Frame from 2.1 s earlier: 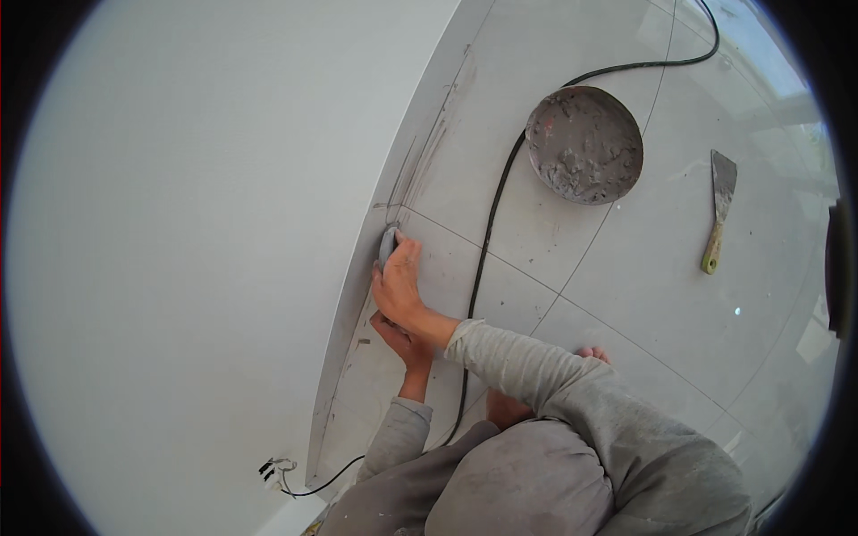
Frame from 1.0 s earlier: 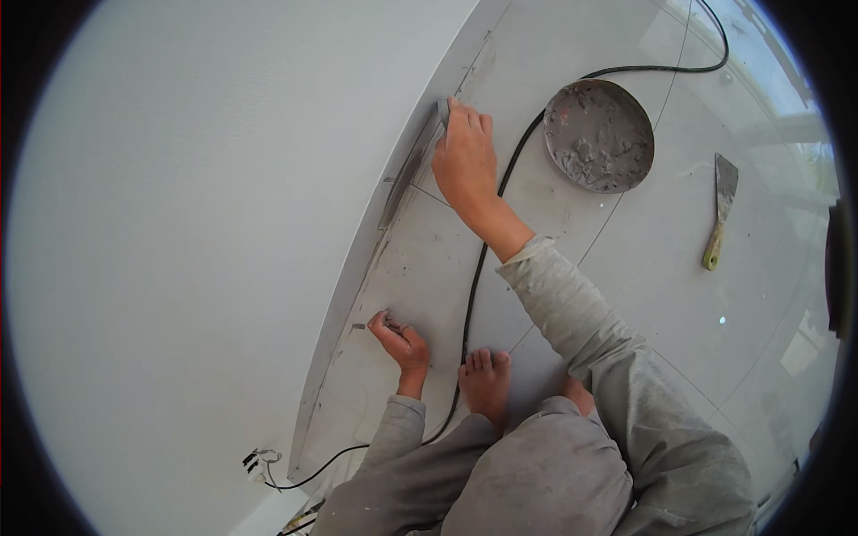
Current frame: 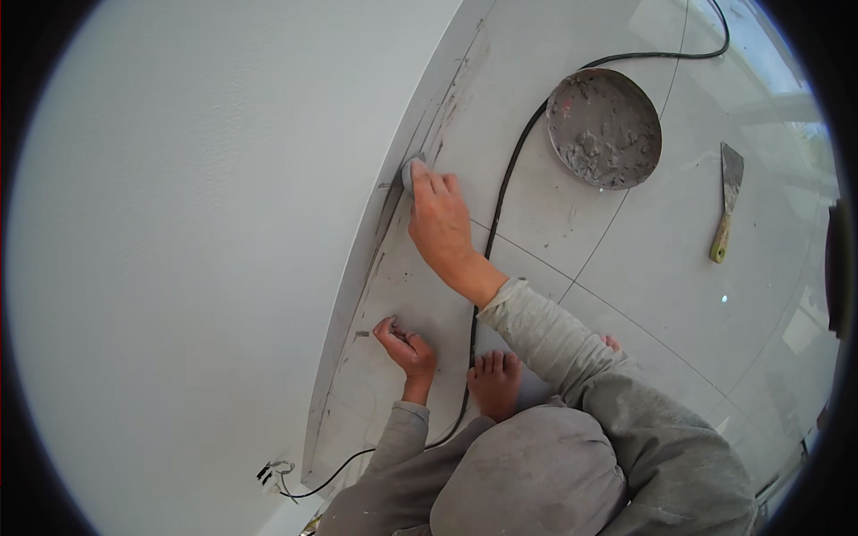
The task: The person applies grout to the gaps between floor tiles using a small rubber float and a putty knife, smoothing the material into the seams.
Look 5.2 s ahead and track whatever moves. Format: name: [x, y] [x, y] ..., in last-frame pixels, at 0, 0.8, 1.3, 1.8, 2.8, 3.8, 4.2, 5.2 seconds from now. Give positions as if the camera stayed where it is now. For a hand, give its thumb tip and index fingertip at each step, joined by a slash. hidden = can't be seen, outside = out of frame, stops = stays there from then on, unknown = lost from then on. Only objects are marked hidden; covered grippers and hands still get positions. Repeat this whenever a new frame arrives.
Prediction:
gray rubber grout float: [413, 173] [418, 207] [408, 183] [451, 78] [372, 257] [468, 58] [420, 141] [506, 24]
right hand: [422, 195]/[416, 160] [421, 222]/[418, 189] [419, 209]/[416, 169] [455, 101]/[457, 68] [380, 284]/[383, 241] [469, 85]/[474, 64] [424, 169]/[431, 131] [506, 36]/[510, 21]

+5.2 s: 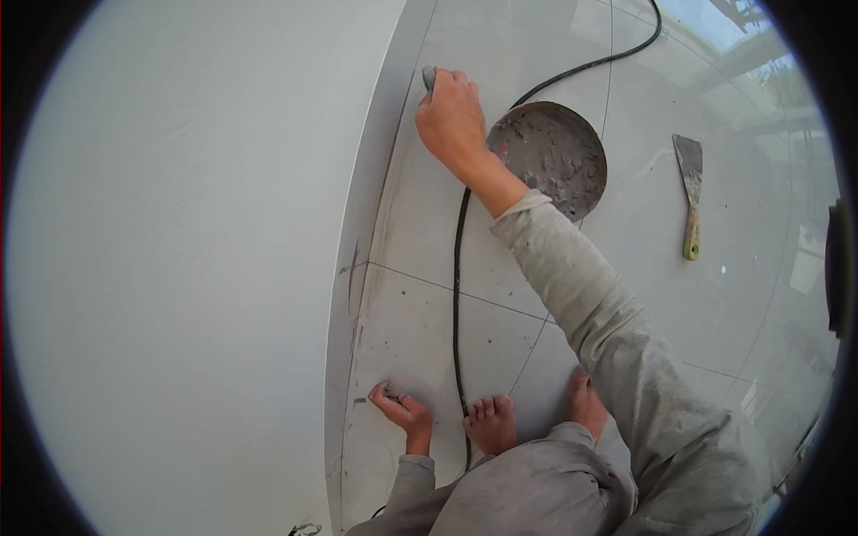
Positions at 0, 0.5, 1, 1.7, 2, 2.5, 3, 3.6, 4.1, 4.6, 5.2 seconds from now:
gray rubber grout float: [430, 79] [402, 157] [390, 168] [422, 117] outside outside [441, 63] [439, 37] outside [409, 83] outside
left hand: [402, 394]/[384, 379] [402, 392]/[386, 379] [402, 394]/[387, 381] [416, 332]/[403, 315] [443, 222]/[436, 197] [442, 229]/[438, 203] stops
right hand: [432, 92]/[435, 75] [413, 171]/[414, 137] [409, 191]/[395, 159] [433, 114]/[432, 103] outside outside [451, 62]/[450, 45] [454, 38]/[451, 34] outside [417, 93]/[413, 82] outside

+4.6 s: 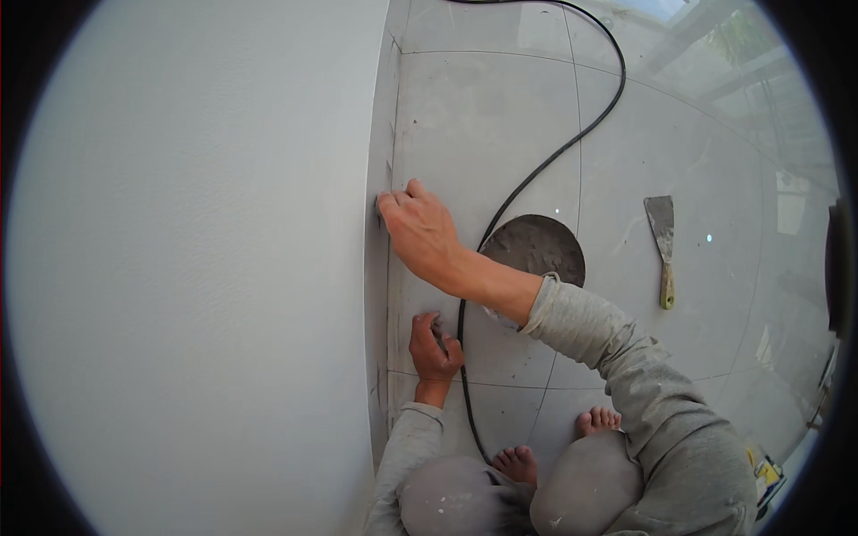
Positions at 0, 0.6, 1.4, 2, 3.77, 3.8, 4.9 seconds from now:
gray rubber grout float: [386, 206] [419, 44] [433, 39] [418, 149] [406, 239] [409, 219] [408, 198]
left hand: [443, 332]/[434, 310] [445, 332]/[436, 311] [445, 331]/[436, 310] [447, 331]/[436, 310] [443, 331]/[434, 308] [443, 331]/[434, 308] [459, 336]/[458, 318]
right hand: [396, 215]/[389, 204] [432, 47]/[414, 35] [436, 37]/[436, 15] [427, 143]/[421, 117] [417, 234]/[409, 211] [421, 225]/[415, 203] [409, 205]/[406, 170]

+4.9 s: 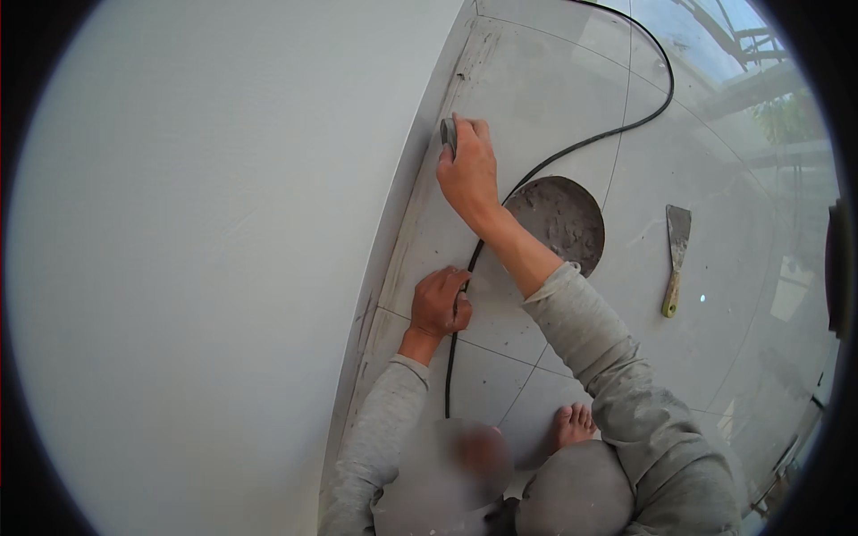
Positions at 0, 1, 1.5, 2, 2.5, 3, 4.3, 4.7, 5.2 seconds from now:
gray rubber grout float: [449, 135] [399, 209] [384, 356] [401, 232] [423, 209] [357, 373] [363, 361] [427, 162] [377, 347]
left hand: [459, 290]/[464, 270] [402, 386]/[394, 373] [413, 419]/[407, 407] [404, 426]/[400, 413] [399, 420]/[395, 407] [401, 420]/[395, 407] [413, 419]/[396, 404] stops
right hand: [449, 141]/[455, 110] [399, 240]/[414, 196] [395, 366]/[384, 338] [416, 239]/[397, 219] [424, 214]/[423, 195] [374, 373]/[355, 364] [365, 355]/[358, 337] [423, 150]/[432, 135] [374, 343]/[370, 325]

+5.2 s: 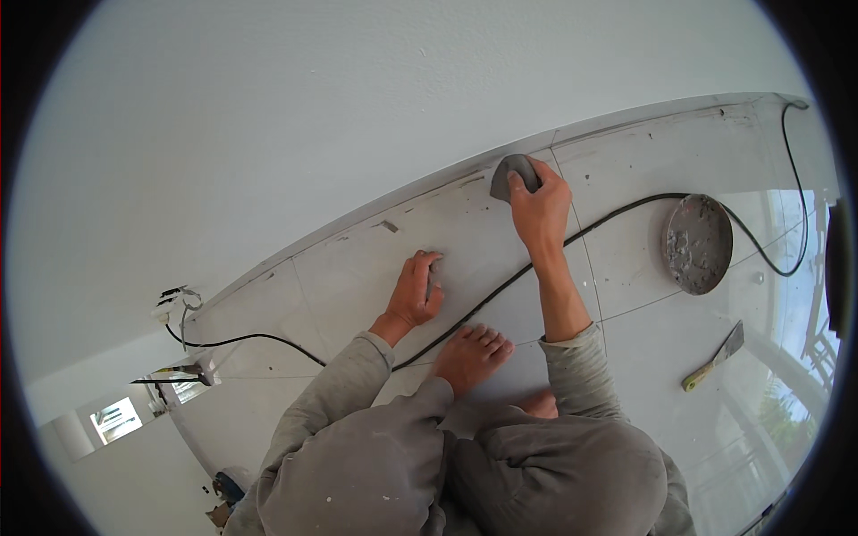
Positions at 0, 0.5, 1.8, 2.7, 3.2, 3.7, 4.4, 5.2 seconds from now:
gray rubber grout float: [513, 177] [482, 197] [536, 283] [693, 277] [675, 320] [711, 339] [677, 333] [762, 303]
round bowl of gray grout: [697, 244] [697, 244] [697, 244] [701, 247] [694, 248] [697, 257] [709, 279] [686, 242]
left hand: [436, 283]/[439, 253] [373, 297]/[366, 276] [509, 334]/[525, 278] [682, 221]/[686, 189] [671, 212]/[673, 181] [684, 228]/[676, 200] [710, 228]/[707, 223] [674, 178]/[667, 176]
right hand: [521, 169]/[527, 156] [484, 216]/[485, 194] [558, 286]/[546, 275] [684, 299]/[702, 277] [664, 347]/[676, 319] [710, 351]/[724, 339] [670, 346]/[690, 331] [771, 319]/[771, 297]

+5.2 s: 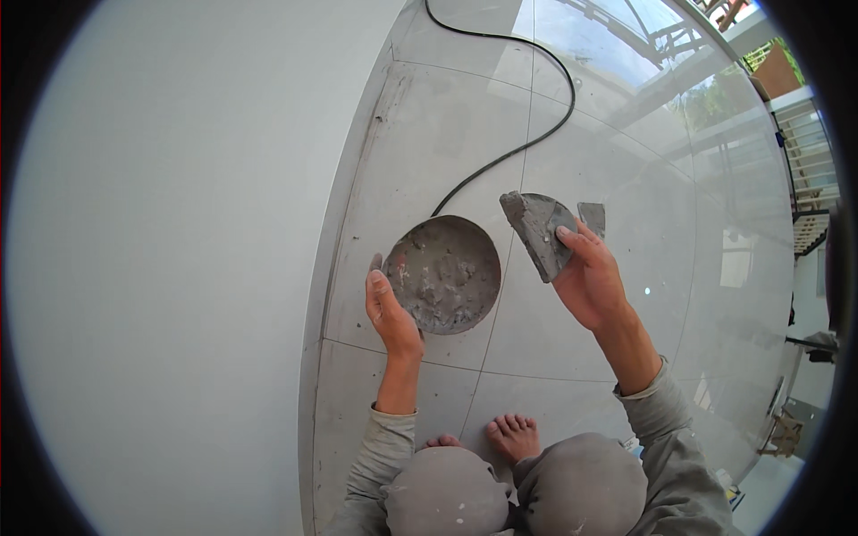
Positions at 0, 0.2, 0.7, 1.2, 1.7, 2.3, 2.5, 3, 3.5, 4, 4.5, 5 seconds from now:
gray rubber grout float: [540, 230] [588, 178] [509, 63] [418, 34] [412, 62] [381, 119] [392, 141] [382, 178] [431, 37] [387, 145] [402, 73] [418, 57]
round bowl of gray grout: [441, 275] [432, 274] [431, 235] [464, 183] [420, 242] [401, 281] [404, 287] [400, 297] [409, 291] [414, 279] stops
left hand: [374, 271]/[382, 250] [358, 272]/[369, 260] [343, 227]/[361, 230] [358, 199]/[369, 204] [327, 260]/[350, 253] [327, 294]/[355, 280] [328, 295]/[354, 282] [331, 304]/[359, 290] [330, 301]/[356, 287] [332, 287]/[361, 275] stops
right hand: [563, 227]/[545, 207] [604, 172]/[582, 155] [519, 52]/[511, 52] [426, 43]/[420, 25] [415, 66]/[416, 55] [396, 136]/[387, 111] [403, 148]/[395, 129] [395, 186]/[386, 166] [437, 39]/[435, 28] [401, 149]/[390, 130] [407, 87]/[407, 62] [427, 69]/[422, 47]

